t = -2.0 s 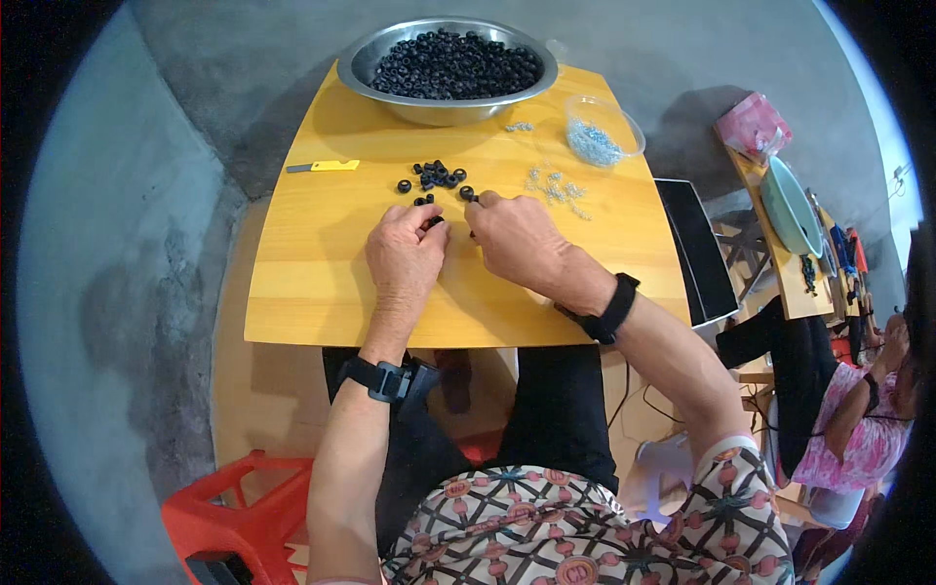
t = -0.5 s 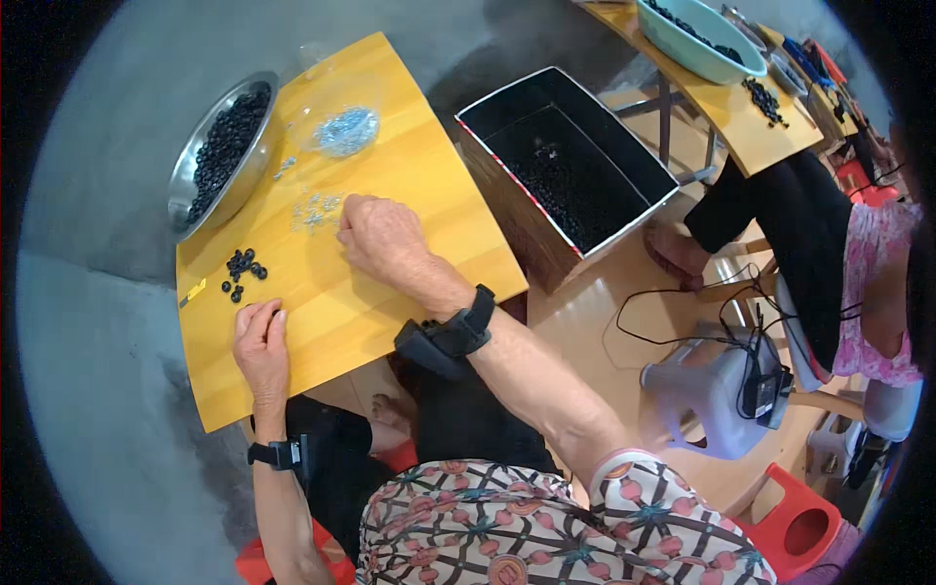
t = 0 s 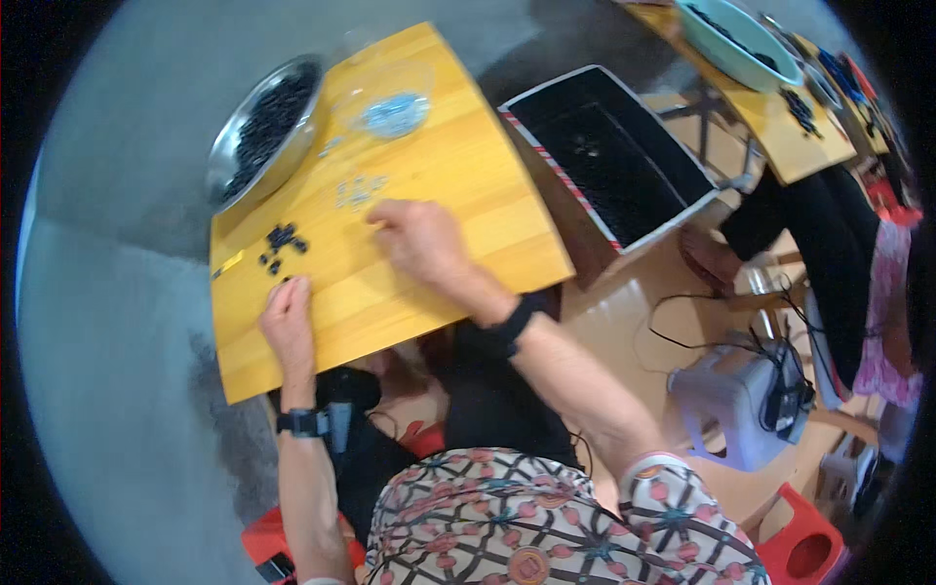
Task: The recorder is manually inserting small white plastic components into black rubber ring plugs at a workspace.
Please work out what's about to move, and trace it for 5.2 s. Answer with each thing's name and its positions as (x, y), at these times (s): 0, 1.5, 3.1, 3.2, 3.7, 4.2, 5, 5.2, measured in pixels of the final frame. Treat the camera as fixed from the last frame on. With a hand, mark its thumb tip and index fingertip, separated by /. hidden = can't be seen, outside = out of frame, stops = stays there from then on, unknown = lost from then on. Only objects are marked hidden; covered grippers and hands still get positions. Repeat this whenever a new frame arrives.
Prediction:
black rubber ring: (285, 279) (303, 277) (327, 376) (320, 368) (313, 366) (303, 371) (292, 393) (291, 396)
small black plug: hidden (315, 284) (315, 284) (315, 284) (317, 285) (309, 307) (288, 395) (284, 404)
small silvery spring: hidden hidden (318, 381) (315, 379) (304, 371) (295, 377) (284, 402) (283, 405)
left hand: (306, 283)/(305, 281) (289, 282)/(283, 272) (332, 391)/(319, 363) (319, 385)/(315, 361) (290, 381)/(304, 359) (283, 388)/(294, 362) (273, 411)/(275, 385) (270, 415)/(273, 387)
right hand: (386, 230)/(382, 220) (395, 251)/(393, 236) (315, 380)/(324, 367) (309, 377)/(320, 367) (322, 275)/(316, 268) (309, 298)/(304, 293) (293, 400)/(286, 380) (291, 409)/(281, 390)

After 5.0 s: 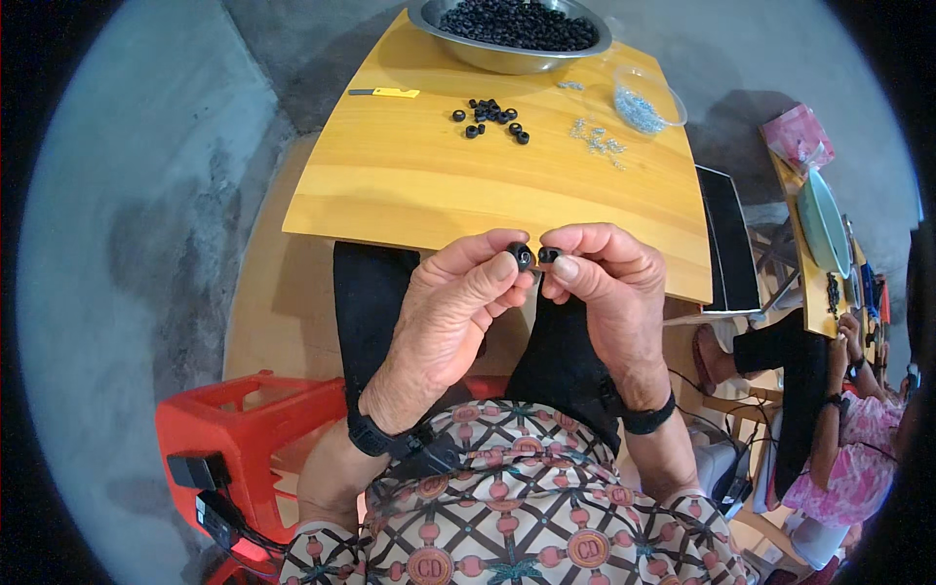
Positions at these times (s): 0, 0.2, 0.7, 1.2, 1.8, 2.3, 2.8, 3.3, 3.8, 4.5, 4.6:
black rubber ring: (519, 256) (517, 259) (510, 269) (508, 293) (515, 401) (558, 374) (552, 391) (536, 426) (535, 431) (535, 222) (531, 205)
small black plug: (548, 254) (545, 261) (532, 276) (520, 305) hidden hidden hidden hidden hidden hidden hidden
left hand: (499, 260)/(513, 234) (494, 263)/(510, 234) (505, 284)/(507, 247) (497, 302)/(504, 266) (500, 398)/(511, 354) (558, 370)/(557, 326) (548, 383)/(545, 381) (532, 417)/(523, 433) (529, 431)/(524, 443) (536, 233)/(529, 244) (534, 215)/(525, 218)
right hand: (556, 263)/(550, 239) (553, 271)/(548, 244) (535, 281)/(534, 265) (523, 310)/(534, 291) (510, 433)/(497, 384) (551, 404)/(554, 353) (548, 419)/(552, 366) (528, 440)/(535, 400) (519, 444)/(524, 418) (541, 239)/(542, 211) (536, 221)/(541, 199)

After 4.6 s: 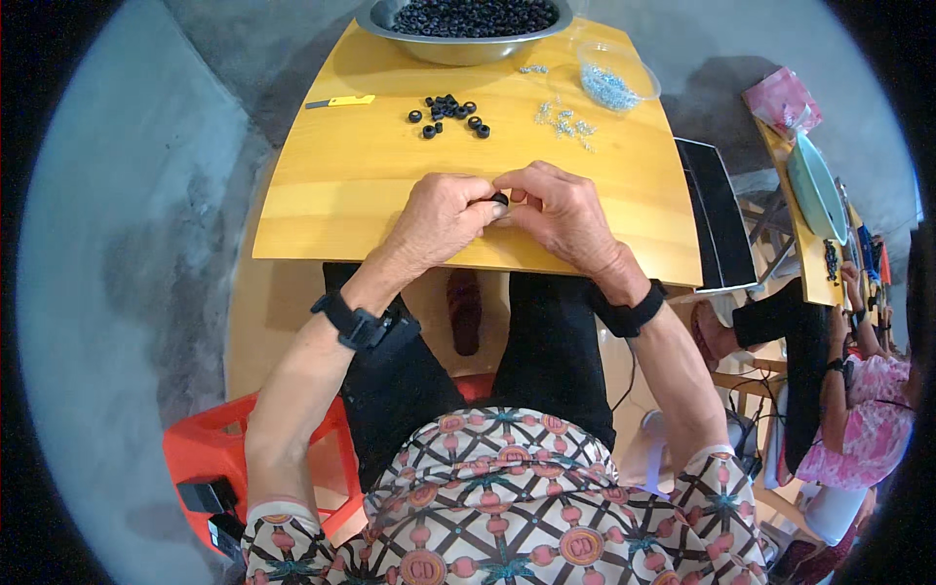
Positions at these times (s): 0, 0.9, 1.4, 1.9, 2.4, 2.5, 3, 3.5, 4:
black rubber ring: (499, 199) (509, 213) (510, 215) (503, 218) (506, 213) (504, 223) (521, 286) (516, 306) (625, 267)
left hand: (502, 209)/(494, 213) (506, 216)/(497, 217) (515, 219)/(501, 222) (509, 222)/(500, 222) (508, 222)/(501, 216) (505, 232)/(497, 237) (509, 275)/(511, 294) (502, 298)/(506, 317) (468, 249)/(477, 252)
right hand: (505, 215)/(508, 193) (516, 213)/(526, 213) (516, 215)/(529, 218) (509, 216)/(530, 217) (524, 222)/(525, 211) (529, 237)/(526, 217) (521, 307)/(522, 271) (512, 322)/(515, 289) (630, 282)/(627, 252)

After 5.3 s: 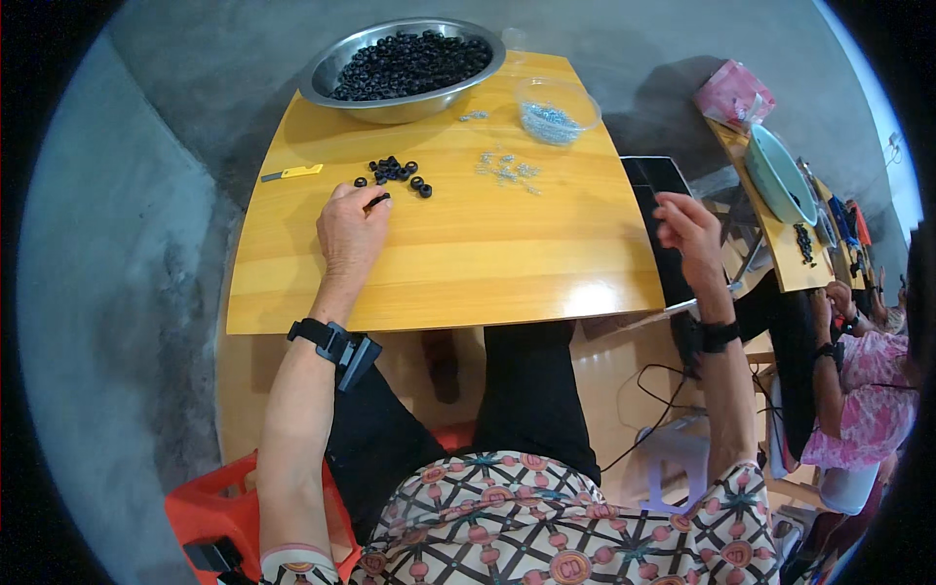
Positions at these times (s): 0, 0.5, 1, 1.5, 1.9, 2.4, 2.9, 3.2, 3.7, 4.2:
black rubber ring: (371, 203) (374, 210) (400, 243) (436, 289) (441, 306) (416, 339) (409, 361) (423, 374) (437, 377) (432, 390)
small silvery spring: hidden hidden hidden (461, 287) (459, 307) (457, 340) (440, 374) (439, 374) (441, 376) hidden
left hand: (385, 202)/(379, 192) (387, 211)/(376, 206) (412, 240)/(406, 235) (449, 292)/(453, 273) (442, 308)/(445, 300) (408, 340)/(422, 309) (391, 348)/(422, 335) (399, 359)/(427, 344) (416, 369)/(441, 354) (417, 382)/(440, 370)
right hand: (667, 206)/(658, 198) (545, 199)/(550, 192) (535, 213)/(539, 217) (471, 284)/(472, 287) (458, 308)/(456, 310) (478, 333)/(474, 340) (457, 383)/(461, 382) (449, 384)/(457, 382) (455, 380)/(468, 374) (442, 388)/(445, 369)

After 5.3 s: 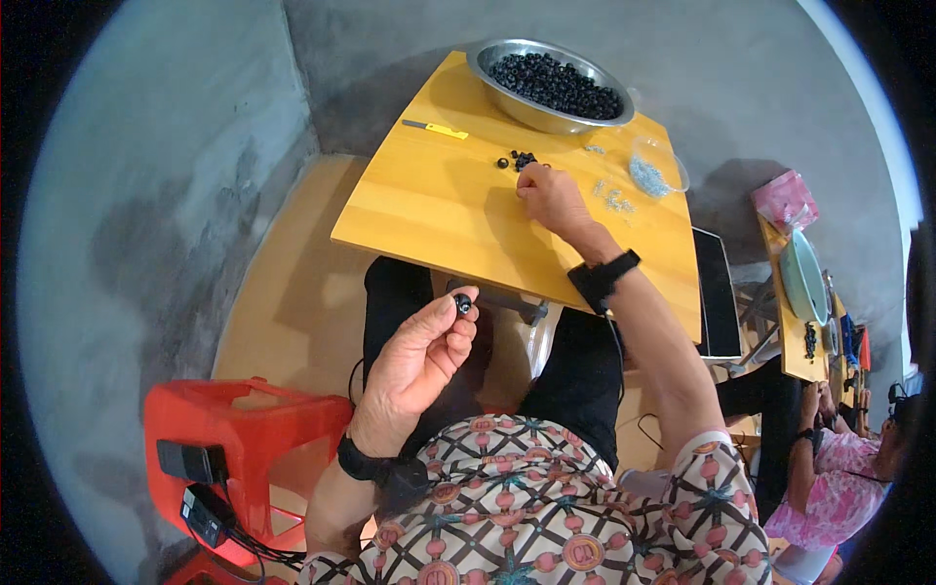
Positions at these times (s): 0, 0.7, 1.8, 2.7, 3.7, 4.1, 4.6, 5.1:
black rubber ring: (462, 304) (485, 302) (508, 326) (524, 348) (521, 372) (521, 370) (527, 407) (539, 516)
small black plug: hidden (543, 304) (535, 348) (533, 357) hidden hidden hidden hidden
small silvery spring: (465, 306) (492, 305) (514, 329) hidden hidden hidden hidden hidden
left hand: (446, 303)/(469, 294) (463, 306)/(484, 289) (487, 327)/(507, 307) (517, 353)/(525, 327) (509, 371)/(515, 328) (510, 371)/(516, 332) (516, 403)/(522, 419) (532, 521)/(540, 521)
right hand: (524, 190)/(526, 189) (558, 305)/(544, 286) (547, 356)/(542, 309) (538, 366)/(539, 328) (529, 396)/(519, 351) (522, 395)/(520, 359) (525, 419)/(530, 396) (539, 534)/(542, 495)

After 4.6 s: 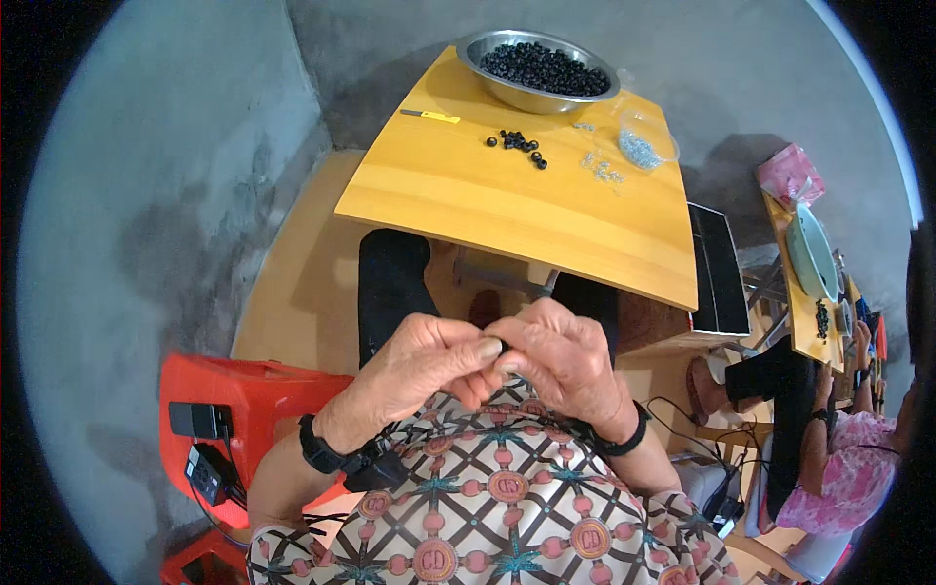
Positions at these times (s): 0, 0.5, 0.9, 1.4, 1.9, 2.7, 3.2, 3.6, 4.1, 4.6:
black rubber ring: (502, 347) (514, 461) (525, 432) (537, 395) (538, 379) (570, 360) hidden hidden hidden hidden
black rubber ring: (491, 140) (491, 140) (491, 140) (491, 140) (491, 140) (491, 140) (491, 140) (490, 140) (489, 162) (488, 169)
left hand: (490, 342)/(501, 364) (507, 467)/(518, 471) (509, 472)/(519, 478) (527, 383)/(529, 414) (530, 366)/(520, 396) (525, 368)/(526, 379) (485, 188)/(488, 189) (490, 142)/(485, 126) (489, 166)/(483, 159) (487, 174)/(486, 166)
right hand: (499, 358)/(501, 332) (514, 482)/(512, 433) (524, 479)/(508, 454) (546, 409)/(526, 372) (537, 393)/(530, 357) (580, 372)/(576, 343) (729, 282)/(727, 279) (681, 227)/(674, 218) (637, 196)/(637, 197) (617, 193)/(621, 193)

